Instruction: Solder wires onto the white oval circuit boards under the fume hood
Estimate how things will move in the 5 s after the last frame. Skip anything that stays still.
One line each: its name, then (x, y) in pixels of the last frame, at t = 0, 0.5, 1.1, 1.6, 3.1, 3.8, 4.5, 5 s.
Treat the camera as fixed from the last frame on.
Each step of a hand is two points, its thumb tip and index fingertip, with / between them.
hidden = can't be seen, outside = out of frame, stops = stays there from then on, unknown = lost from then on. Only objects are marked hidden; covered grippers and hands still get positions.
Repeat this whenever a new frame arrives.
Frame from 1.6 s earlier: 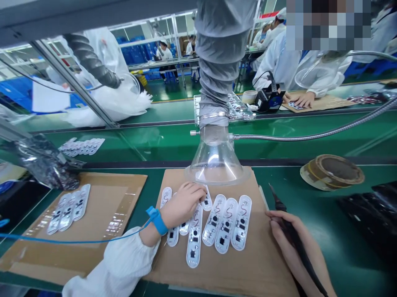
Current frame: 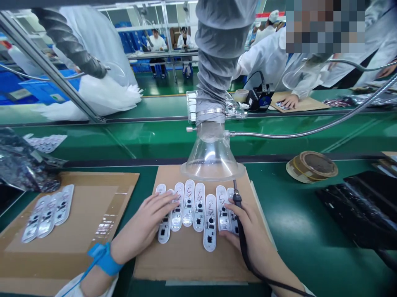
black soldering iron: (240, 221) (233, 222) (235, 214) (248, 222) (242, 212) (244, 216) (258, 225) (280, 229)
white oval circuit board: (159, 196) (164, 195) (166, 196) (166, 196) (161, 200) (155, 206) stops
white oval circuit board: (166, 219) (172, 211) (175, 209) (175, 203) (171, 199) (166, 200) stops
white oval circuit board: (178, 206) (183, 202) (186, 201) (189, 202) (182, 206) (180, 194) stops
white oval circuit board: (189, 203) (189, 203) (189, 203) (189, 203) (193, 208) (196, 208) stops
white oval circuit board: (199, 206) (199, 206) (199, 206) (199, 206) (199, 206) (205, 213) (205, 210) (205, 210)
white oval circuit board: (210, 223) (215, 218) (217, 209) stops
white oval circuit board: (222, 210) (224, 205) (226, 205) (234, 212) (227, 206) (227, 213) (229, 207) (229, 207)
white oval circuit board: (233, 208) (234, 199) (237, 199) (244, 218) (236, 201) (237, 208) stops
thin solder wire: hidden hidden hidden hidden hidden hidden (242, 219) (216, 206)
left hand: (155, 217)/(182, 205) (160, 217)/(183, 203) (168, 212)/(186, 199) (169, 209)/(185, 195) (173, 222)/(195, 214) (190, 225)/(209, 227) unknown
right hand: (223, 227)/(223, 206) (211, 246)/(213, 210) (220, 219)/(221, 200) (229, 226)/(233, 205) (226, 217)/(228, 198) (230, 219)/(231, 203) (241, 222)/(239, 222) (267, 217)/(260, 220)

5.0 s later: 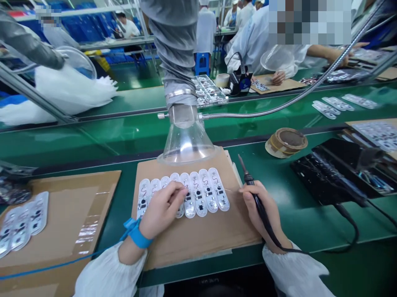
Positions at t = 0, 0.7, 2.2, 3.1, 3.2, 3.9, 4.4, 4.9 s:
black soldering iron: (256, 200) (264, 199) (262, 200) (259, 200) (259, 200) (258, 199) (266, 201) (255, 199)
thin solder wire: (198, 189) (187, 188) (190, 188) (189, 189) (189, 189) (189, 189) (187, 188) (183, 185)
left hand: (183, 191)/(182, 198) (172, 190)/(173, 197) (177, 191)/(177, 199) (176, 190)/(174, 199) (177, 190)/(174, 200) (177, 191)/(176, 199) (174, 187)/(175, 191) (170, 183)/(169, 191)
right hand: (245, 191)/(241, 195) (254, 191)/(252, 195) (249, 192)/(248, 196) (247, 193)/(246, 196) (246, 192)/(245, 196) (247, 192)/(246, 195) (259, 192)/(254, 197) (246, 188)/(243, 196)

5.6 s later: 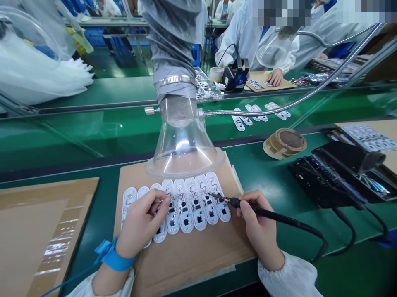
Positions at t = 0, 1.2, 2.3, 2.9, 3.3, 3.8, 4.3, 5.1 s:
black soldering iron: (251, 208) (247, 209) (240, 214) (240, 214) (235, 216) (237, 216) stops
thin solder wire: (181, 196) (181, 196) (175, 197) (175, 197) (174, 198) (176, 199) (172, 197) (171, 197)
left hand: (166, 197)/(165, 207) (167, 197)/(166, 206) (162, 197)/(161, 208) (159, 198)/(160, 209) (160, 197)/(161, 209) (161, 198)/(162, 210) (156, 196)/(156, 208) (156, 195)/(156, 207)
right hand: (241, 197)/(239, 204) (236, 199)/(234, 205) (227, 204)/(227, 209) (228, 204)/(226, 207) (221, 208)/(222, 210) (223, 207)/(222, 209) stops

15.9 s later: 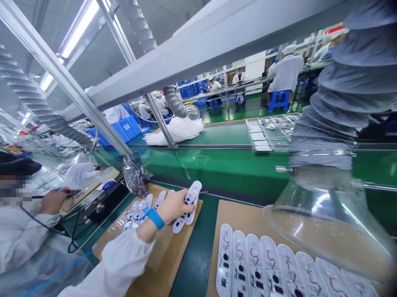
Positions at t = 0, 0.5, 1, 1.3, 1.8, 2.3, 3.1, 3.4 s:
thin solder wire: hidden hidden (209, 233) (207, 237) (223, 221) (220, 228) (264, 244) (267, 250)
brown cardboard sheet: (279, 260) (279, 260) (279, 260) outside outside outside outside outside
bunch of white oval circuit boards: (187, 205) (178, 208) (186, 223) stops
left hand: (194, 205)/(189, 201) (182, 213)/(179, 211) (202, 232)/(197, 239) (208, 246)/(205, 249) (221, 239)/(219, 235) (220, 242)/(218, 244) (257, 249)/(251, 250) (255, 249)/(252, 247)

